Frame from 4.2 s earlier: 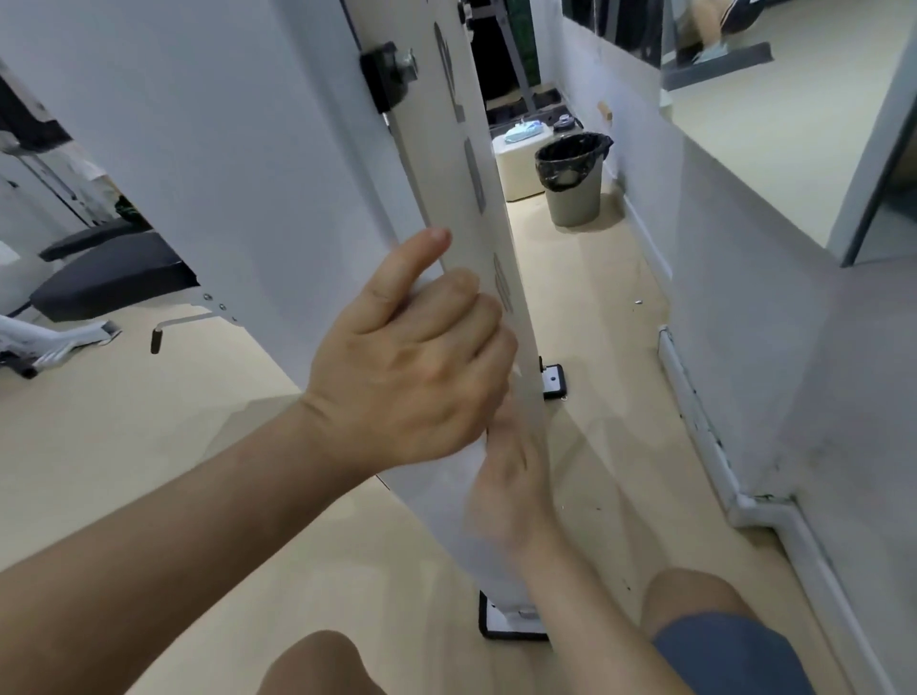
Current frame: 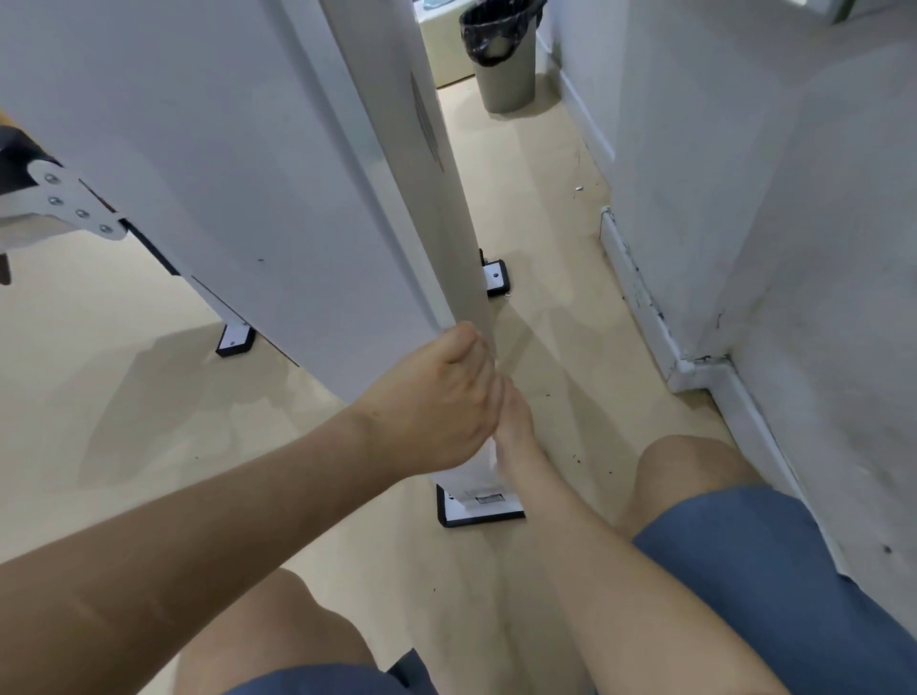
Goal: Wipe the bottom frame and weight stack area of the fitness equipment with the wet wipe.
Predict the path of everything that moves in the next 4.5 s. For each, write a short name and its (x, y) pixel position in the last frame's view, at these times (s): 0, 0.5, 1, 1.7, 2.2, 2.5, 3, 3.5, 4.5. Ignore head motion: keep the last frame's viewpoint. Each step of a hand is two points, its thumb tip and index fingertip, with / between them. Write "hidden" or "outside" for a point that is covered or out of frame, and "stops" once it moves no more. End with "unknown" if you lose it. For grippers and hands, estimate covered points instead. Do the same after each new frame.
white wet wipe: hidden hidden hidden (501, 502) (528, 513) (515, 538) (457, 485) (461, 486) (463, 507)

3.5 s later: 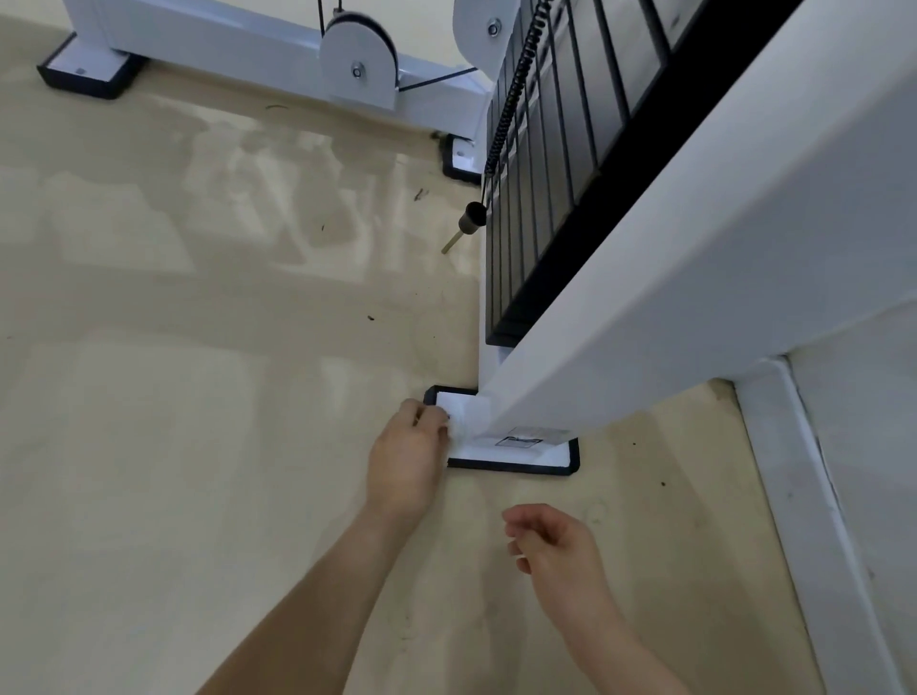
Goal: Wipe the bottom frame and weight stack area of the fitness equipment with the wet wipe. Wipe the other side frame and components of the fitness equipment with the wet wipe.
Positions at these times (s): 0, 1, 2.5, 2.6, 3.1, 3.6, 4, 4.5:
white wet wipe: (461, 417) (461, 445) (436, 452) (428, 433) (469, 423) (460, 409) (485, 379) (480, 393)
left hand: (439, 454)/(441, 445) (444, 499)/(454, 470) (427, 460)/(436, 468) (412, 436)/(415, 449) (454, 428)/(469, 396) (459, 359)/(460, 359) (478, 377)/(489, 369) (452, 397)/(469, 386)
right hand: (524, 539)/(503, 524) (472, 496)/(466, 445) (451, 485)/(431, 464) (449, 497)/(436, 443) (454, 505)/(452, 433) (481, 509)/(463, 446) (482, 478)/(470, 442) (446, 437)/(449, 380)

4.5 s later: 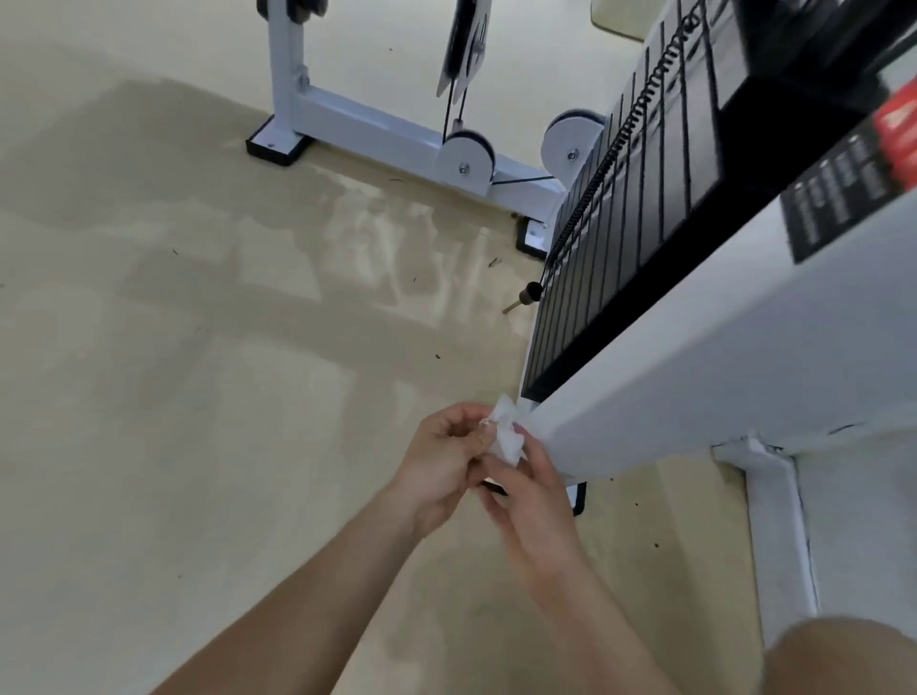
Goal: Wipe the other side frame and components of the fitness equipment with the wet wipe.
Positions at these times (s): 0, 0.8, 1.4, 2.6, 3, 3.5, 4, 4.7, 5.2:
white wet wipe: (506, 431) hidden hidden hidden hidden hidden hidden hidden outside

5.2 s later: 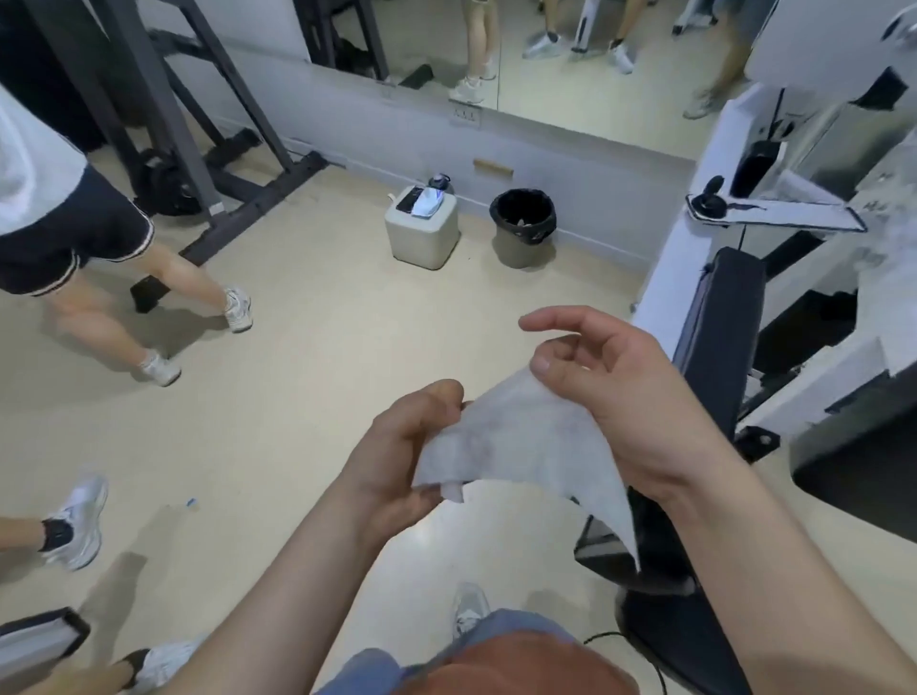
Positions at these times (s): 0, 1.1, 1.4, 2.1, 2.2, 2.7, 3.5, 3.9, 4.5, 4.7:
white wet wipe: (530, 441) (548, 154) (654, 135) (744, 119) (725, 150) (724, 165) (669, 225) (689, 242) (677, 290) (660, 305)
left hand: (459, 425)/(418, 423) (518, 155)/(529, 140) (605, 124)/(629, 123) (691, 106)/(725, 115) (686, 132)/(717, 144) (683, 166)/(720, 162) (686, 196)/(706, 200) (669, 204)/(665, 227) (646, 252)/(678, 275) (627, 263)/(671, 285)
right hand: (527, 360)/(515, 328) (597, 131)/(593, 129) (717, 120)/(728, 109) (686, 160)/(733, 145) (677, 180)/(725, 168) (673, 176)/(709, 180) (624, 243)/(656, 241) (643, 259)/(706, 255) (624, 286)/(675, 309) (604, 321)/(663, 338)

